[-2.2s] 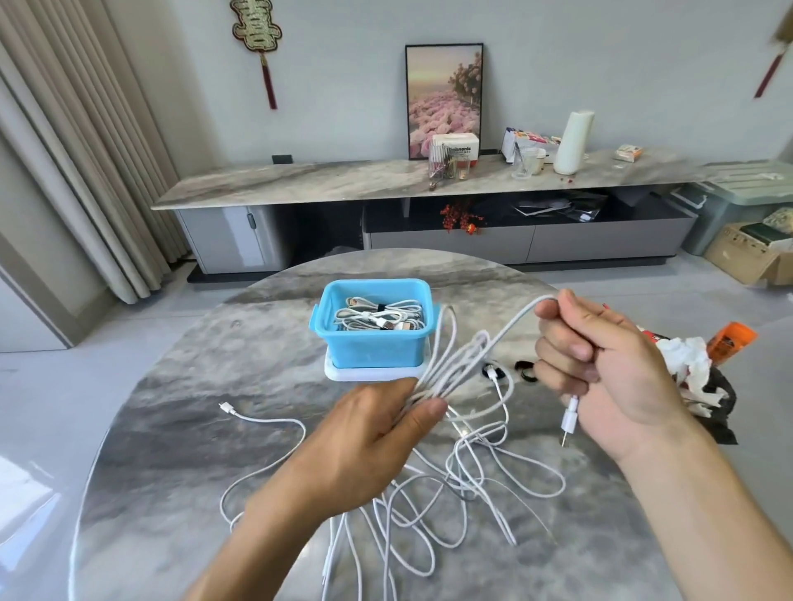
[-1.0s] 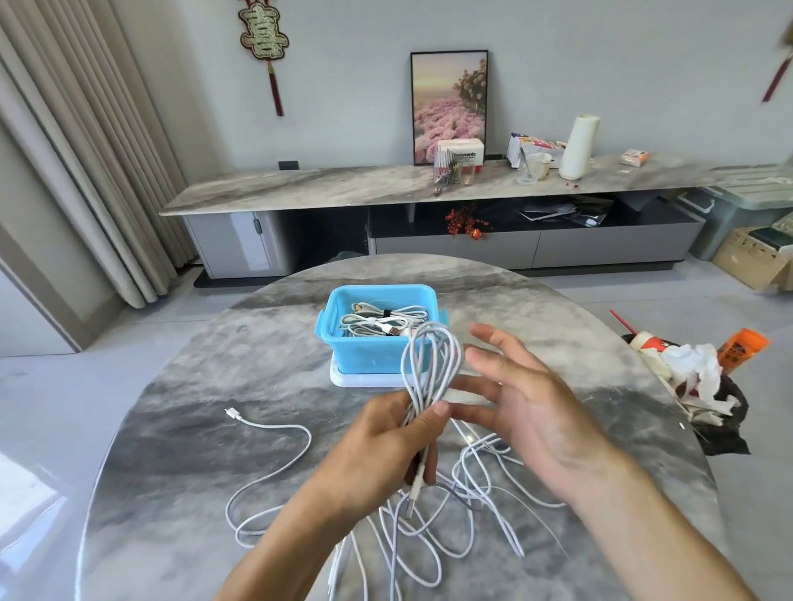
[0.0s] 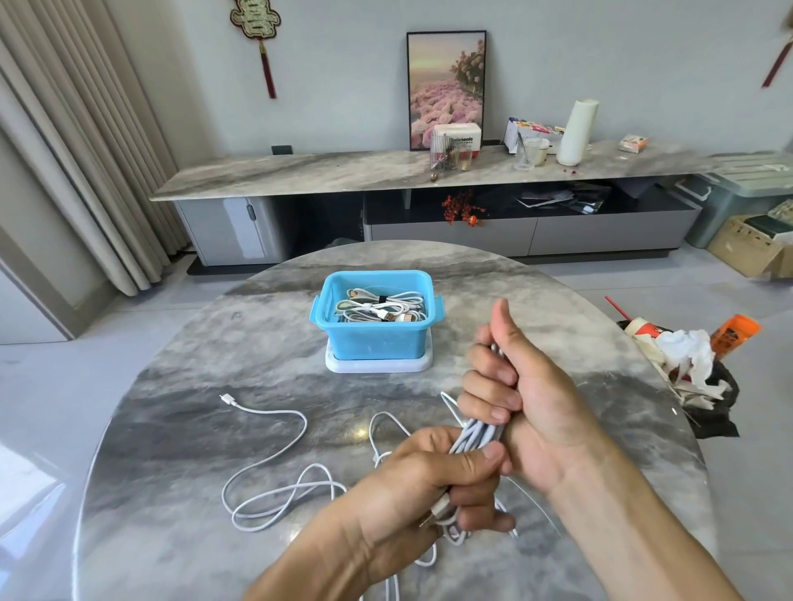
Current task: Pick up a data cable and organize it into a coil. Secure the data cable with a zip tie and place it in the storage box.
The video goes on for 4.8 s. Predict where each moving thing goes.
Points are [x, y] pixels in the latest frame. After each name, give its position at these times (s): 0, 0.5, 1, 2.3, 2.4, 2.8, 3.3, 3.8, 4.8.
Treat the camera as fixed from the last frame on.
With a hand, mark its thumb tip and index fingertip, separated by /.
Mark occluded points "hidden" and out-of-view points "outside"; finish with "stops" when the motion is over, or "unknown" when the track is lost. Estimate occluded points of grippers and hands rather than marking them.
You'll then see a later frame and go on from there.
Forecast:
white data cable: [477, 436] [482, 462] [508, 462] [485, 408] [464, 389] [422, 358] [420, 357] [402, 349] [396, 355]
black cable tie strap: hidden hidden hidden hidden hidden [530, 362] [536, 349] [444, 364] [419, 365]
left hand: [510, 458]/[508, 477] [489, 410]/[511, 478] [511, 426]/[523, 473] [470, 402]/[477, 445] [443, 387]/[451, 426] [410, 359]/[423, 393] [409, 363]/[425, 396] [396, 352]/[426, 384] [429, 375]/[424, 389]
right hand: [501, 299]/[488, 339] [516, 292]/[525, 365] [537, 283]/[532, 353] [505, 292]/[478, 322] [517, 296]/[507, 310] [549, 374]/[537, 363] [538, 356]/[532, 346] [456, 356]/[472, 349] [423, 375]/[416, 380]

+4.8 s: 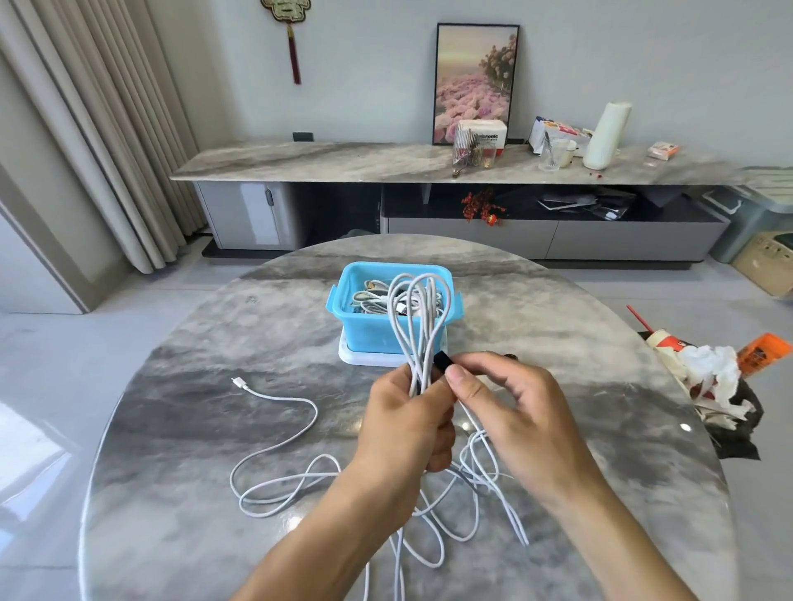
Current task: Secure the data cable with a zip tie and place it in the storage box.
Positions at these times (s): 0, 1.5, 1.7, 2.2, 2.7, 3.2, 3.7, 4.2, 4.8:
white data cable: [420, 349] [475, 355] [485, 357] [470, 341] [469, 344] [475, 355] [511, 450] [508, 482] [498, 459]
black cable tie strap: [444, 362] [439, 388] [443, 385] [443, 377] [443, 374] [454, 391] [482, 434] [486, 441] [482, 429]
left hand: [453, 373]/[448, 386] [452, 405]/[452, 419] [454, 387]/[467, 427] [428, 343]/[442, 411] [426, 349]/[425, 410] [426, 343]/[405, 396] [477, 436]/[446, 450] [494, 468]/[466, 484] [485, 430]/[466, 417]
right hand: [448, 373]/[440, 378] [443, 388]/[444, 387] [449, 388]/[462, 398] [449, 388]/[440, 376] [448, 388]/[459, 391] [470, 426]/[459, 414] [483, 426]/[462, 424] [477, 431]/[473, 438] [471, 407]/[466, 404]

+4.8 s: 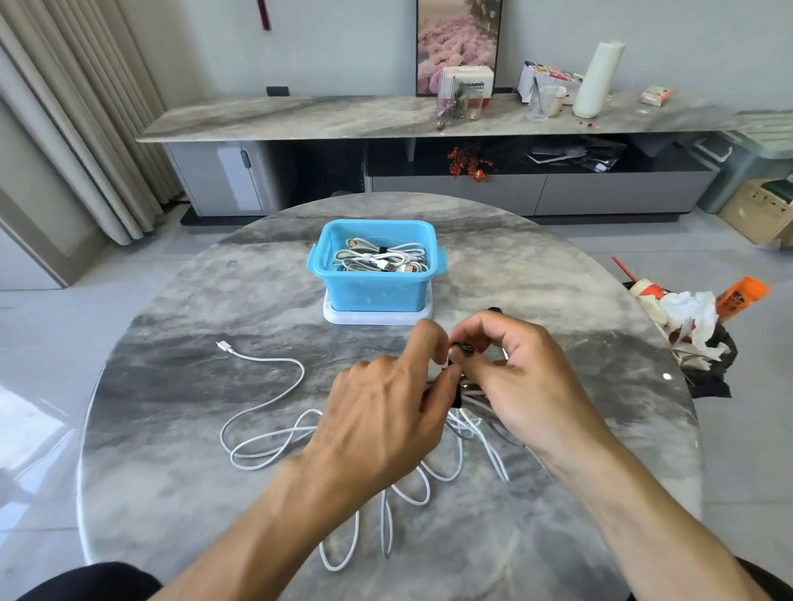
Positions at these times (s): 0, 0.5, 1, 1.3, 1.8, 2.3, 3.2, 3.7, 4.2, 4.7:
white data cable: [475, 399] [480, 405] [450, 401] [457, 399] [461, 386] [429, 378] [415, 367] [410, 321] [423, 328] [377, 210]
black cable tie strap: [458, 372] [470, 378] [478, 379] [473, 392] [484, 367] [449, 366] [412, 355] [398, 317] [414, 325] [374, 206]
left hand: [460, 371]/[443, 361] [475, 389]/[459, 389] [480, 415]/[467, 396] [467, 404]/[475, 380] [473, 387]/[475, 373] [453, 377]/[440, 391] [428, 361]/[445, 376] [404, 334]/[427, 336] [420, 350]/[434, 341] [292, 283]/[327, 278]
right hand: [449, 353]/[443, 350] [458, 362]/[451, 357] [459, 359]/[454, 357] [461, 350]/[460, 351] [470, 331]/[475, 334] [454, 353]/[446, 351] [446, 344]/[434, 345] [444, 353]/[446, 360] [420, 348]/[408, 350] [389, 221]/[401, 211]

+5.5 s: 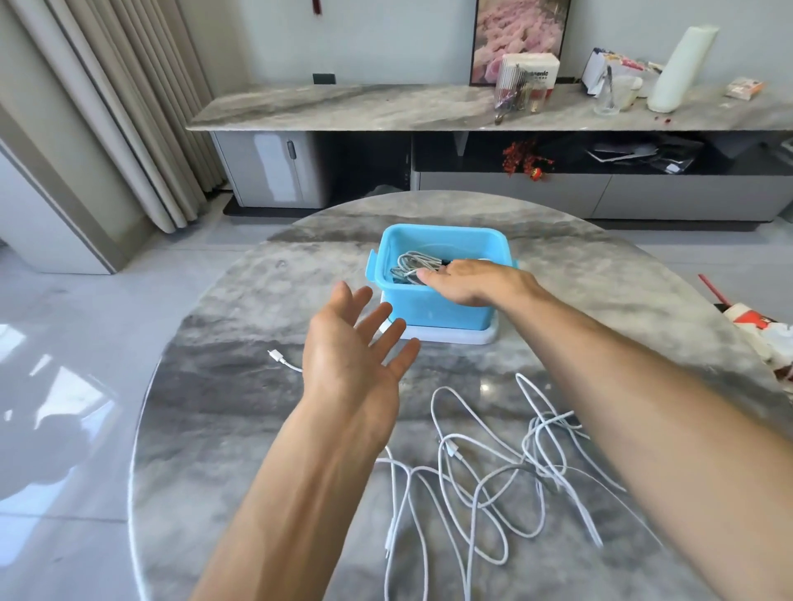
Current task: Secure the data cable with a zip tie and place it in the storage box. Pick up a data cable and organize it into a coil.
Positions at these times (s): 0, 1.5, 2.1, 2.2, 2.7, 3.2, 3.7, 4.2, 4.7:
white data cable: [421, 265] [460, 281] stops
black cable tie strap: [444, 264] [458, 278] stops
white data cable: [415, 483] [654, 312] [541, 385] [560, 340] [648, 367] [620, 300] [671, 317] [748, 303] [650, 315]
left hand: [347, 290]/[379, 290] [520, 354]/[491, 404] [559, 386]/[507, 409] [524, 381]/[479, 395] [472, 307]/[463, 346] [468, 334]/[446, 365] [493, 384]/[481, 335] [510, 368]/[491, 395] [491, 314]/[497, 361]
right hand: [421, 269]/[445, 280] [752, 314]/[751, 337] [551, 395]/[547, 395] [617, 350]/[609, 372] [725, 364]/[719, 293] [692, 296]/[661, 323] [727, 320]/[685, 346] outside [584, 381]/[553, 390]

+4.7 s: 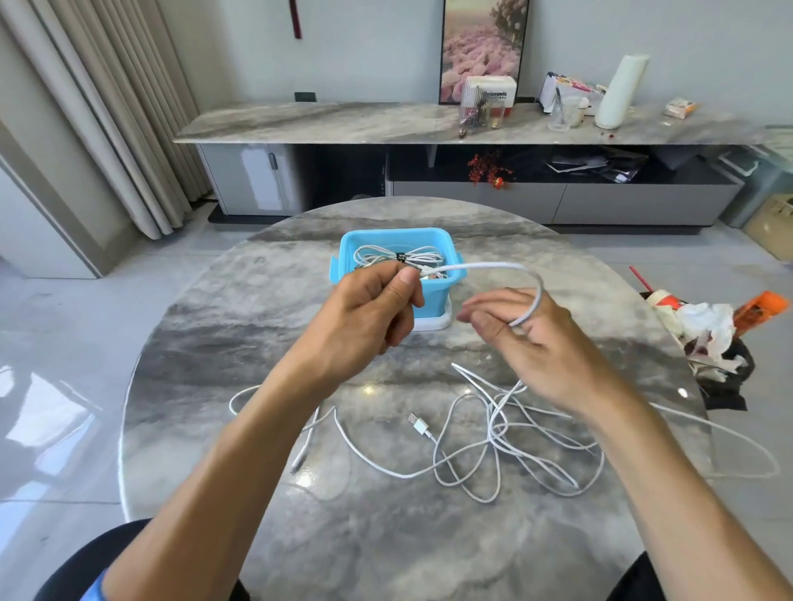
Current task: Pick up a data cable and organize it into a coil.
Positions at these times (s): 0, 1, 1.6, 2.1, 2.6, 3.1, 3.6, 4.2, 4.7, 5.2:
white data cable: [520, 269] [506, 356] [433, 324] [467, 298] [466, 315] [502, 339] [518, 358] [400, 246] [497, 299] [501, 318]
left hand: [407, 271]/[412, 306] [498, 353]/[510, 390] [397, 280]/[408, 312] [449, 303]/[461, 342] [450, 304]/[468, 343] [489, 338]/[486, 380] [513, 344]/[507, 385] [387, 267]/[397, 303] [479, 320]/[484, 357] [489, 321]/[495, 360]
right hand: [472, 316]/[462, 333] [539, 255]/[523, 317] [542, 302]/[552, 333] [509, 277]/[497, 255] [487, 293]/[471, 288] [499, 270]/[473, 277] [541, 253]/[524, 318] [548, 281]/[547, 315] [558, 260]/[546, 256] [559, 271]/[537, 271]

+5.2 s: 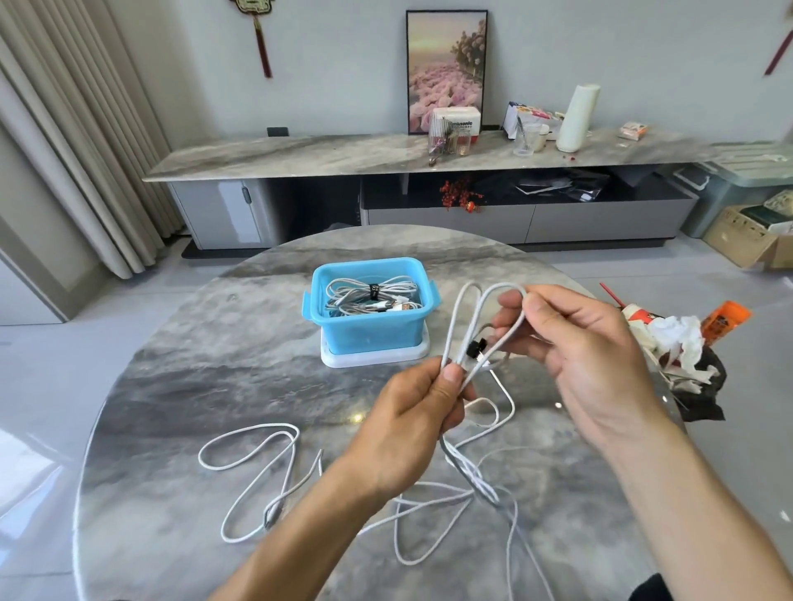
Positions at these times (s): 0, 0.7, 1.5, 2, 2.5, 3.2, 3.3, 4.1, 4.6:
white data cable: [468, 353] [463, 357] [496, 402] [503, 407] [483, 366] [364, 274] [430, 352] [393, 304] [429, 324]
left hand: [456, 358]/[465, 398] [458, 370]/[478, 412] [498, 420]/[521, 438] [496, 421]/[503, 455] [470, 372]/[467, 416] [348, 314]/[350, 354] [397, 360]/[380, 392] [379, 322]/[364, 360] [422, 339]/[410, 376]
right hand: [522, 303]/[500, 304] [492, 304]/[465, 329] [504, 297]/[486, 297] [550, 294]/[529, 336] [518, 277]/[470, 291] [459, 346]/[491, 373] [468, 330]/[494, 359] [463, 362]/[476, 393] [425, 343]/[429, 396]

